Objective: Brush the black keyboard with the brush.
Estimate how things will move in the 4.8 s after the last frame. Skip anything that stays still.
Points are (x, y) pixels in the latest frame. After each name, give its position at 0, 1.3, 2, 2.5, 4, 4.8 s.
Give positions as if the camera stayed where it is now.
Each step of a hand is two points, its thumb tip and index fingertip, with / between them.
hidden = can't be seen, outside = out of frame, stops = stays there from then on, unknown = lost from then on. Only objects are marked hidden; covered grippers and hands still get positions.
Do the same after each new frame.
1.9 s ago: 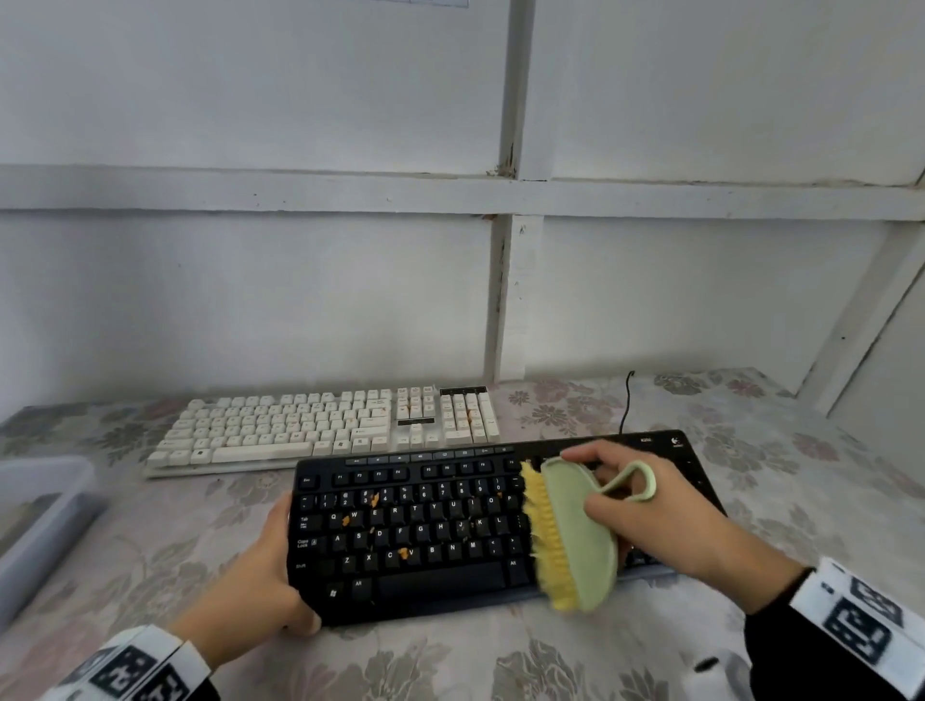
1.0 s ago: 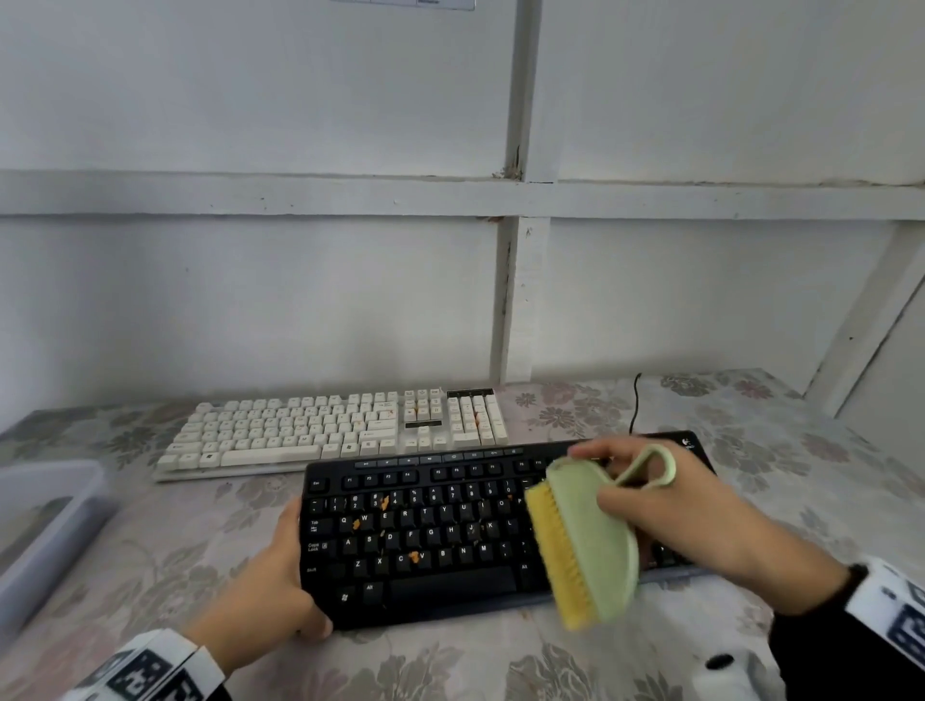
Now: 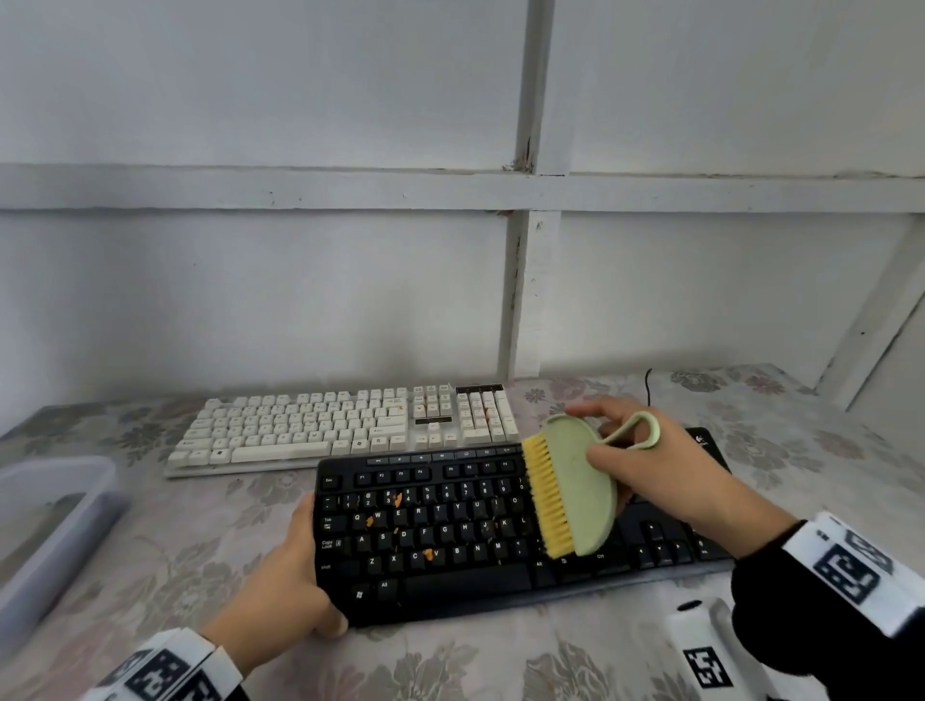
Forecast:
green hand brush with yellow bristles: (574, 486) (551, 464) (553, 475) (576, 600) (508, 553) (511, 606)
right hand: (590, 452)/(558, 415) (569, 433)/(541, 395) (573, 446)/(542, 402) (582, 550)/(536, 509) (524, 517)/(493, 477) (522, 557)/(480, 518)

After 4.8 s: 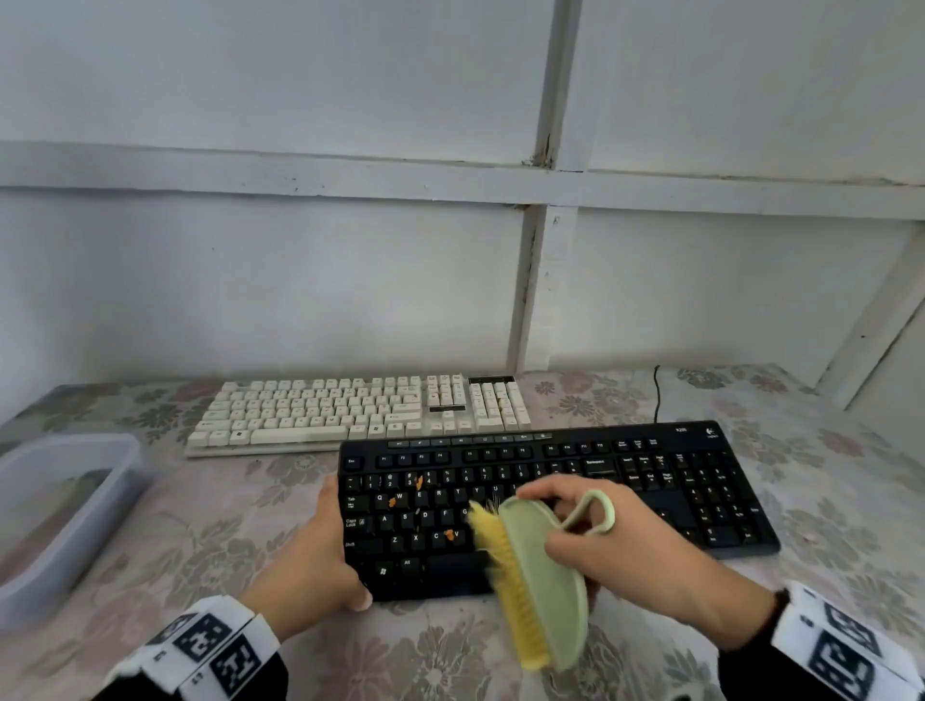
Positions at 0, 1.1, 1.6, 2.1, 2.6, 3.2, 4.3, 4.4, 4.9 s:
green hand brush with yellow bristles: (536, 581) (507, 449) (506, 574) (481, 516) (486, 463) (467, 450) (449, 576) (455, 566) (448, 573)
right hand: (546, 536)/(506, 498) (520, 417)/(501, 380) (515, 524)/(473, 484) (497, 490)/(466, 449) (506, 437)/(482, 394) (486, 423)/(462, 384) (457, 537)/(420, 500) (467, 519)/(430, 482) (455, 531)/(418, 495)

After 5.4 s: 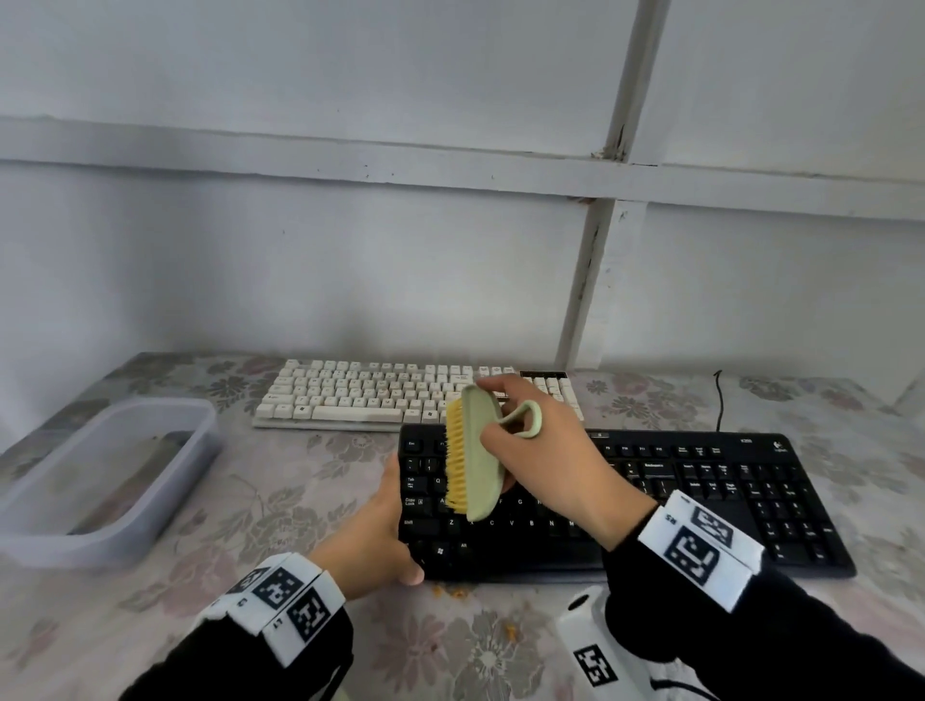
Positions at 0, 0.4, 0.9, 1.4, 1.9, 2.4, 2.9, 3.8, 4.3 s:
green hand brush with yellow bristles: (476, 451) (494, 549) (480, 539) (466, 473) (459, 475) (467, 577) (444, 523) (482, 474) (480, 427)
black keyboard: (614, 503) (615, 503) (613, 503) (615, 504) (613, 503) (613, 503) (608, 503) (598, 507) (596, 508)
left hand: (420, 568)/(427, 439) (411, 569)/(421, 442) (412, 567)/(422, 439) (410, 569)/(421, 436) (412, 569)/(416, 436) (414, 564)/(408, 440) stops
right hand: (489, 425)/(467, 387) (504, 499)/(471, 461) (492, 502)/(460, 464) (482, 444)/(462, 406) (474, 440)/(450, 404) (473, 516)/(436, 482) (458, 490)/(432, 448) (493, 446)/(487, 415) (485, 399)/(489, 414)

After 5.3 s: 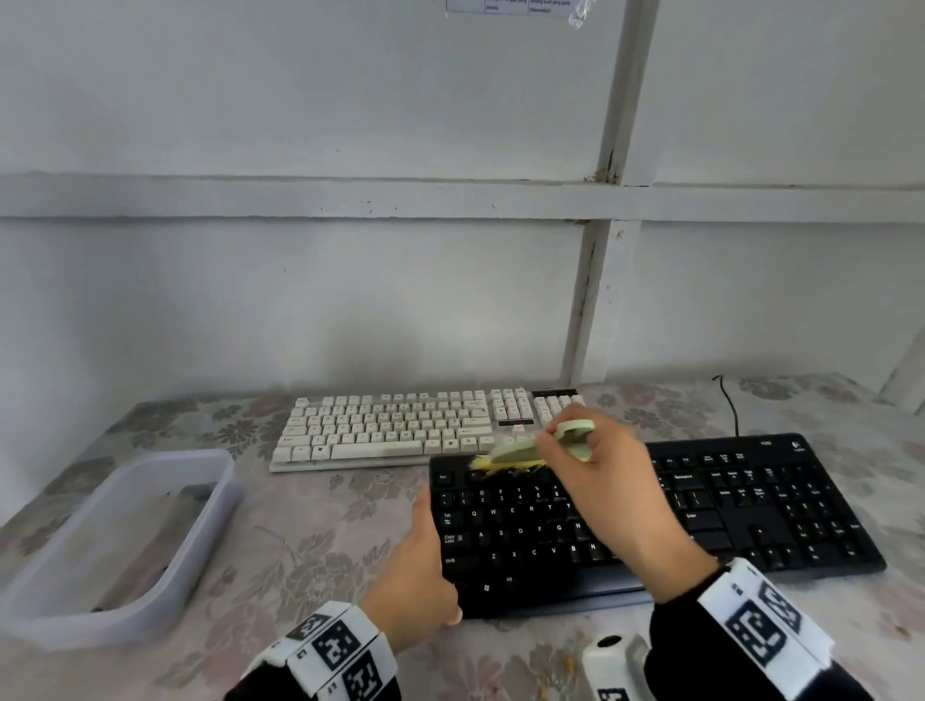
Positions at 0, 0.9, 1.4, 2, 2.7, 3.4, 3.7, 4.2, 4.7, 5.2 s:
green hand brush with yellow bristles: (528, 449) (641, 440) (679, 424) (477, 470) (541, 468) (630, 464) (665, 456) (680, 466) (799, 448) (832, 442)
right hand: (535, 433)/(539, 450) (648, 418)/(651, 421) (688, 409)/(691, 418) (474, 458)/(476, 458) (540, 454)/(541, 453) (637, 452)/(644, 446) (676, 443)/(688, 447) (698, 459)/(702, 460) (818, 429)/(832, 441) (843, 427)/(856, 436)

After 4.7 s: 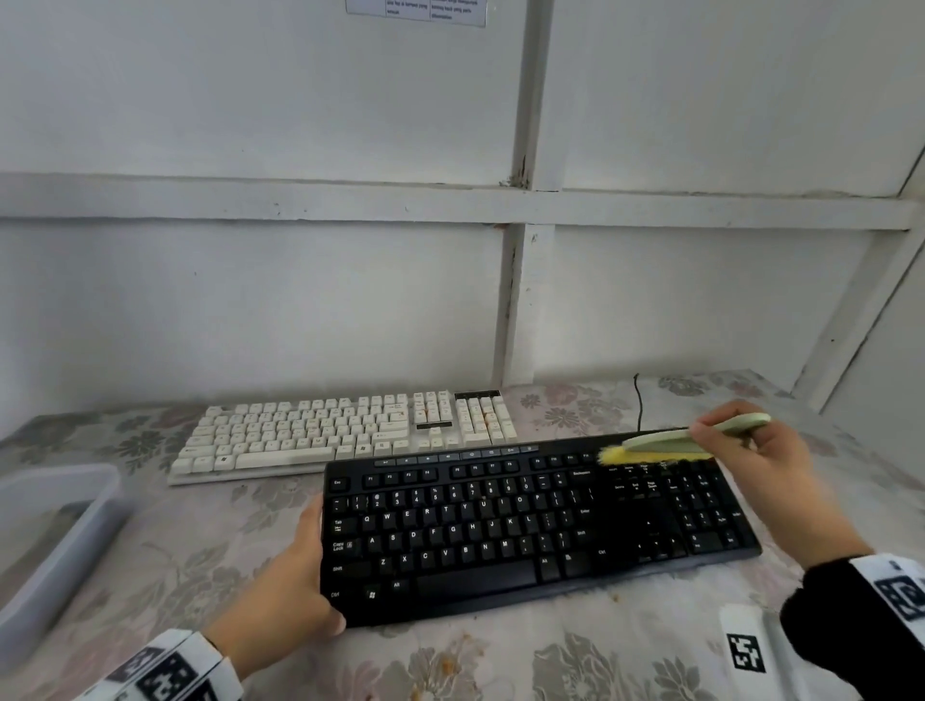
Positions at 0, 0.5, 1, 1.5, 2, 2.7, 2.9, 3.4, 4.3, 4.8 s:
green hand brush with yellow bristles: (673, 442) (702, 435) (548, 448) (392, 504) (440, 493) (501, 482) (567, 483) (588, 474) (692, 460) (750, 456)
right hand: (690, 423)/(699, 434) (712, 421)/(721, 429) (543, 435)/(546, 444) (397, 496)/(400, 503) (445, 482)/(444, 489) (510, 472)/(513, 472) (576, 469)/(576, 474) (601, 463)/(602, 469) (706, 446)/(718, 452) (773, 438)/(778, 443)

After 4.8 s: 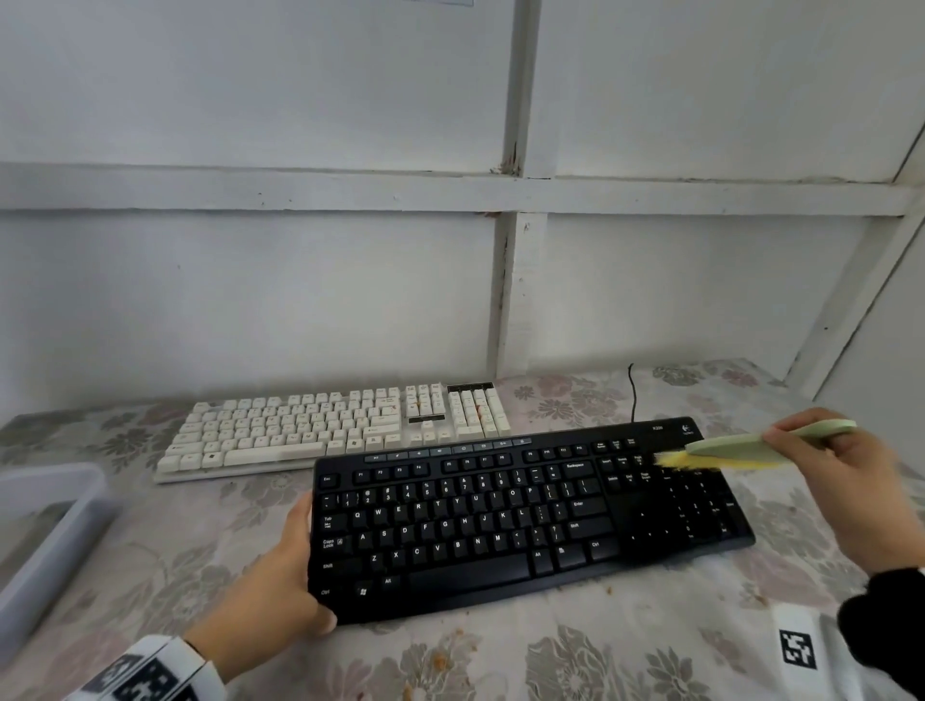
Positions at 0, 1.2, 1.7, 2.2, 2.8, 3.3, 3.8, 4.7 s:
green hand brush with yellow bristles: (744, 447) (348, 536) (395, 530) (511, 510) (497, 522) (612, 504) (627, 499) (738, 466)
right hand: (767, 428)/(773, 433) (344, 538)/(348, 517) (395, 526)/(394, 517) (512, 503)/(514, 496) (501, 523)/(502, 510) (625, 497)/(627, 501) (629, 501)/(632, 506) (740, 458)/(750, 457)

